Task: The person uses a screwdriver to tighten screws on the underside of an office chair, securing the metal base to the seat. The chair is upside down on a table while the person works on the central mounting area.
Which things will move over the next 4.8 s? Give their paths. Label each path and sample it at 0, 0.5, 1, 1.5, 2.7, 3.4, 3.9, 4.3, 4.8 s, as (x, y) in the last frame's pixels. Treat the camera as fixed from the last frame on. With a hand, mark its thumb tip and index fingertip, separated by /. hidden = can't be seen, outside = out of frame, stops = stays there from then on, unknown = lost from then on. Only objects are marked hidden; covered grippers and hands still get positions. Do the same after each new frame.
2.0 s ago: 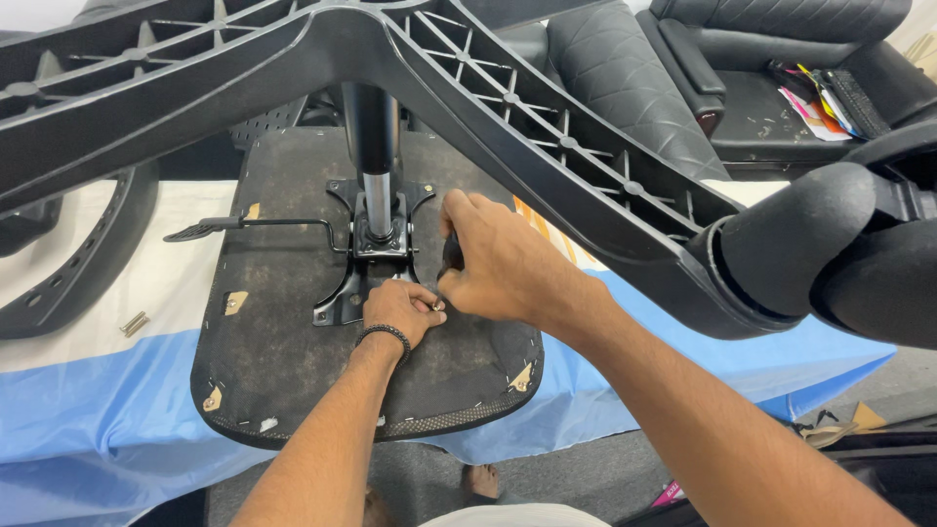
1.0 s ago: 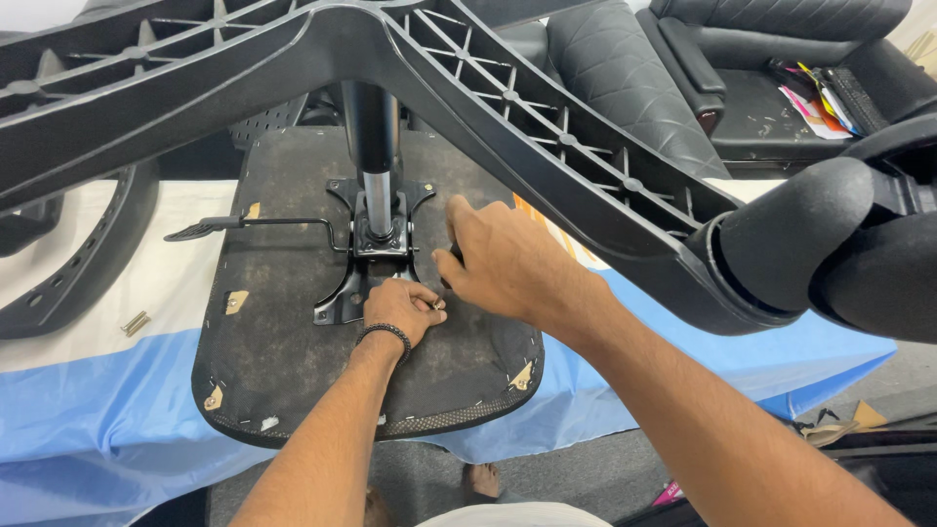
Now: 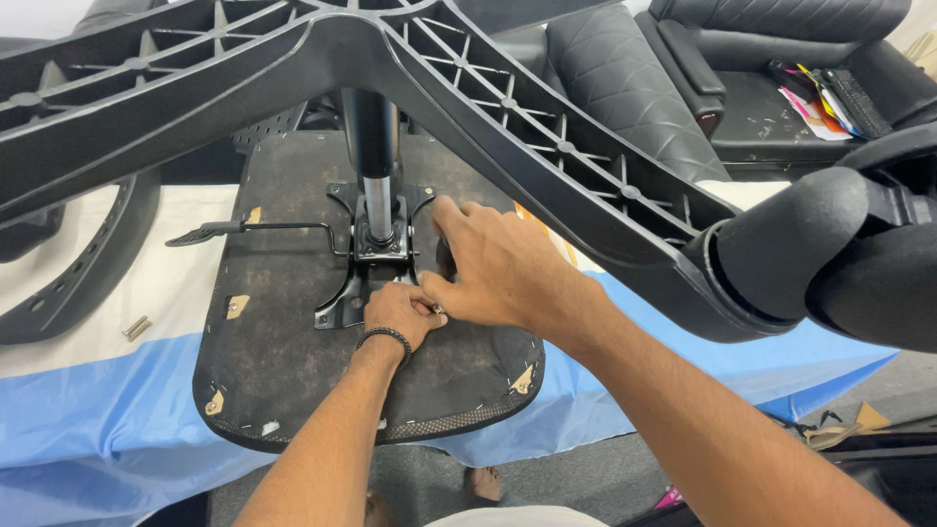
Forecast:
black-handled screwdriver: (445, 261) (443, 259) (448, 255) (430, 254) (443, 257) (447, 264) (450, 265) (449, 278) (458, 283)
right hand: (432, 275)/(456, 233) (455, 281)/(457, 236) (461, 269)/(460, 231) (430, 290)/(437, 250) (432, 267)/(458, 233) (425, 293)/(459, 248) (449, 269)/(470, 245) (452, 291)/(454, 261) (485, 290)/(477, 276)

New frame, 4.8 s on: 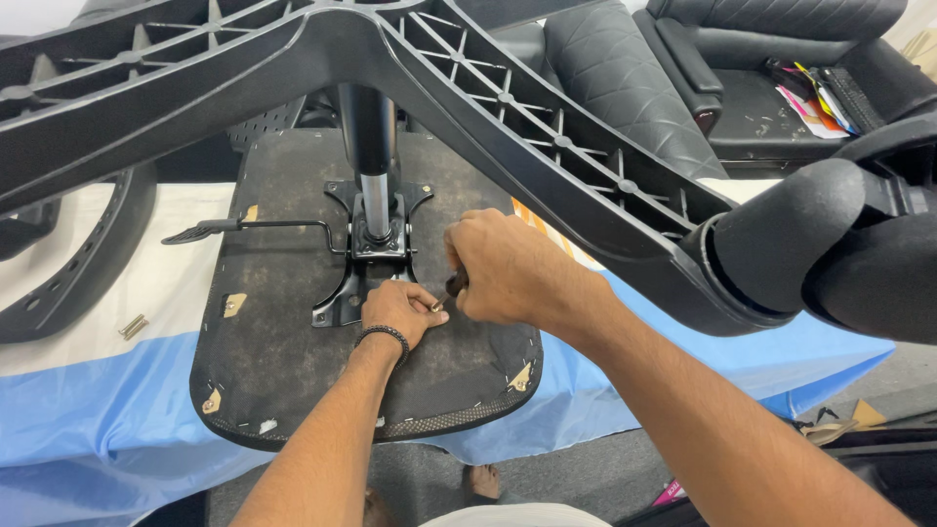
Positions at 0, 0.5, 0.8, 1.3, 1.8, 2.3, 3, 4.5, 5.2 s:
right hand: (484, 287)/(476, 274) (453, 273)/(475, 260) (456, 287)/(449, 268) (456, 276)/(485, 273) (464, 290)/(461, 271) (448, 307)/(450, 289) (478, 286)/(467, 279) (459, 291)/(460, 282) (445, 293)/(463, 278)

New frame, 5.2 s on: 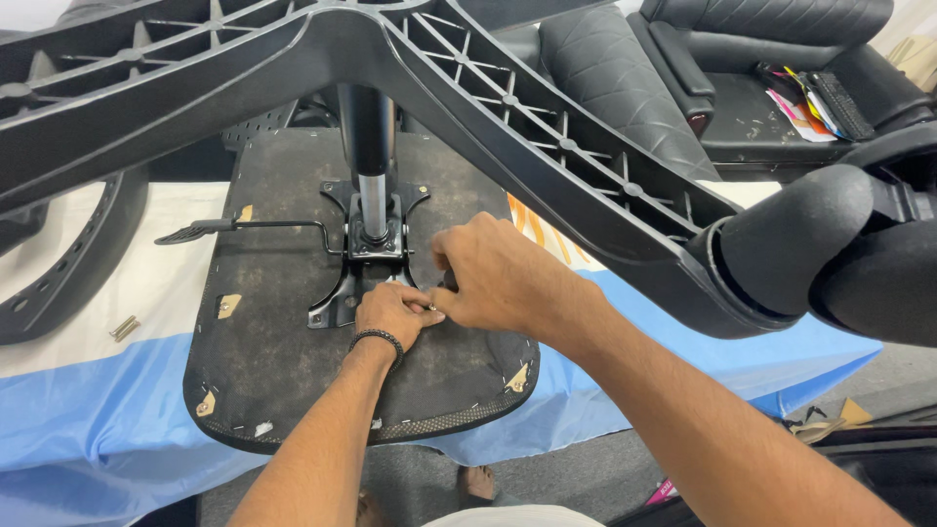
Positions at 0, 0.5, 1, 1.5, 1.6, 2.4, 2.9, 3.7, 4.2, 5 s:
black-handled screwdriver: (448, 280) (450, 281) (448, 280) (455, 275) (456, 281) (445, 283) (385, 320) (361, 329) (363, 330) (394, 286)
metal screw: (432, 309) (429, 310) (432, 306) (429, 308) (429, 309) (336, 307) (152, 340) (98, 332) (115, 316) (115, 316)
left hand: (440, 321)/(431, 306) (442, 326)/(431, 311) (441, 318)/(435, 304) (438, 322)/(435, 305) (439, 321)/(433, 309) (366, 301)/(372, 289) (241, 328)/(233, 323) (154, 341)/(144, 331) (156, 340)/(153, 332) (277, 291)/(270, 283)
right hand: (441, 294)/(459, 279) (472, 292)/(454, 279) (461, 287)/(471, 286) (442, 290)/(470, 282) (464, 291)/(463, 277) (460, 303)/(451, 267) (411, 326)/(410, 334) (385, 339)/(383, 342) (383, 340)/(384, 343) (417, 288)/(414, 300)

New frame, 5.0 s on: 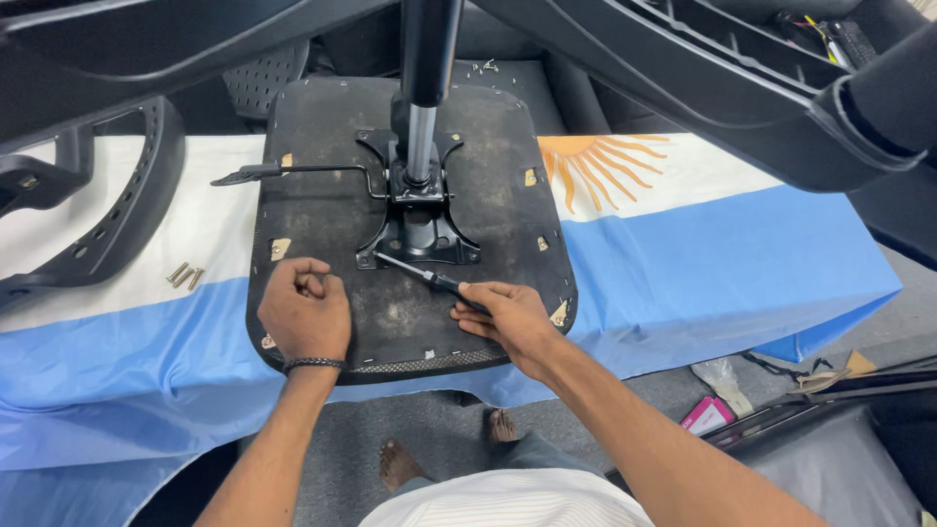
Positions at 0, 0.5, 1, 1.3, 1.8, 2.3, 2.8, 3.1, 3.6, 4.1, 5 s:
black-handled screwdriver: (441, 283) (466, 264) (485, 245) (504, 243) (501, 225) (508, 218) (519, 211) (523, 200) (496, 175) (485, 171) (464, 173)
metal screw: (455, 138) (455, 138) (455, 138) (455, 138) (455, 138) (455, 138) (455, 138) (455, 138) (455, 138) (455, 138) (485, 179)
left hand: (328, 280)/(323, 273) (431, 268)/(417, 260) (471, 296)/(456, 274) (478, 304)/(453, 274) (481, 309)/(440, 296) (460, 308)/(439, 304) (451, 266)/(421, 234) (457, 262)/(423, 219) (463, 259)/(425, 212) (471, 252)/(427, 215) (472, 253)/(428, 215)
right hand: (464, 286)/(459, 298) (490, 263)/(481, 273) (502, 245)/(501, 255) (517, 247)/(521, 248) (512, 229)/(518, 221) (520, 222)/(524, 214) (533, 216)/(535, 209) (525, 205)/(531, 192) (498, 179)/(506, 166) (485, 174)/(493, 157) (469, 168)/(478, 161)

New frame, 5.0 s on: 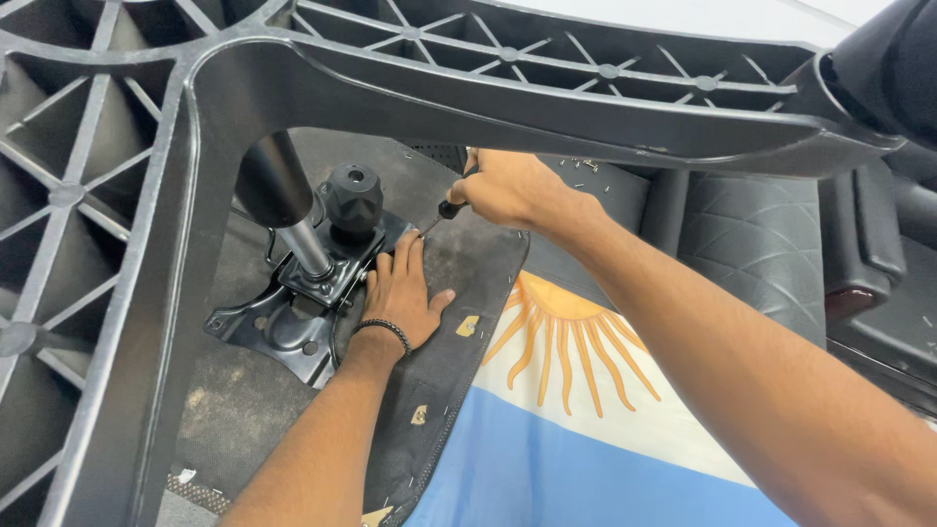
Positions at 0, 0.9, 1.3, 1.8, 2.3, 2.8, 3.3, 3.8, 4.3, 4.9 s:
metal screw: (417, 234) (435, 232) (446, 234) (449, 232) (449, 232) (450, 234) (445, 238) (445, 234) (448, 230) (453, 233)
left hand: (449, 296)/(416, 237) (449, 304)/(418, 239) (452, 304)/(410, 236) (453, 306)/(416, 236) (450, 309)/(425, 243) (451, 313)/(421, 241) stops
right hand: (455, 203)/(476, 196) (450, 203)/(469, 174) (441, 211)/(481, 194) (451, 213)/(462, 203) (482, 212)/(455, 201) (480, 213)/(484, 200) (451, 202)/(494, 187) (462, 221)/(464, 207) (451, 189)/(471, 190) (449, 202)/(462, 190)

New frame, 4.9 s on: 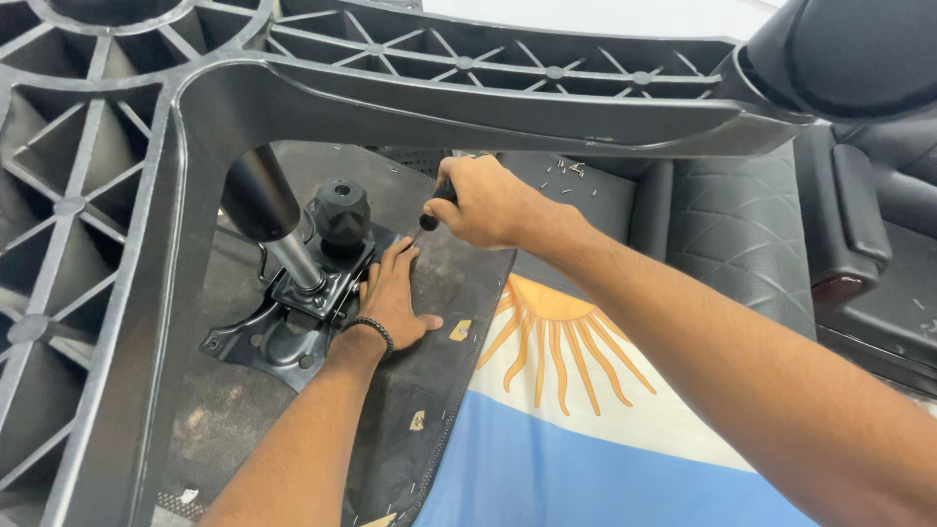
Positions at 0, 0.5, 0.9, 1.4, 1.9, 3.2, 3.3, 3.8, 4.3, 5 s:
right hand: (432, 209)/(448, 197) (421, 202)/(427, 194) (421, 228)/(440, 182) (443, 222)/(423, 199) (429, 216)/(439, 190) (437, 218)/(449, 186) (436, 217)/(453, 182) (441, 217)/(458, 183) (440, 222)/(446, 189) (430, 213)/(461, 187)

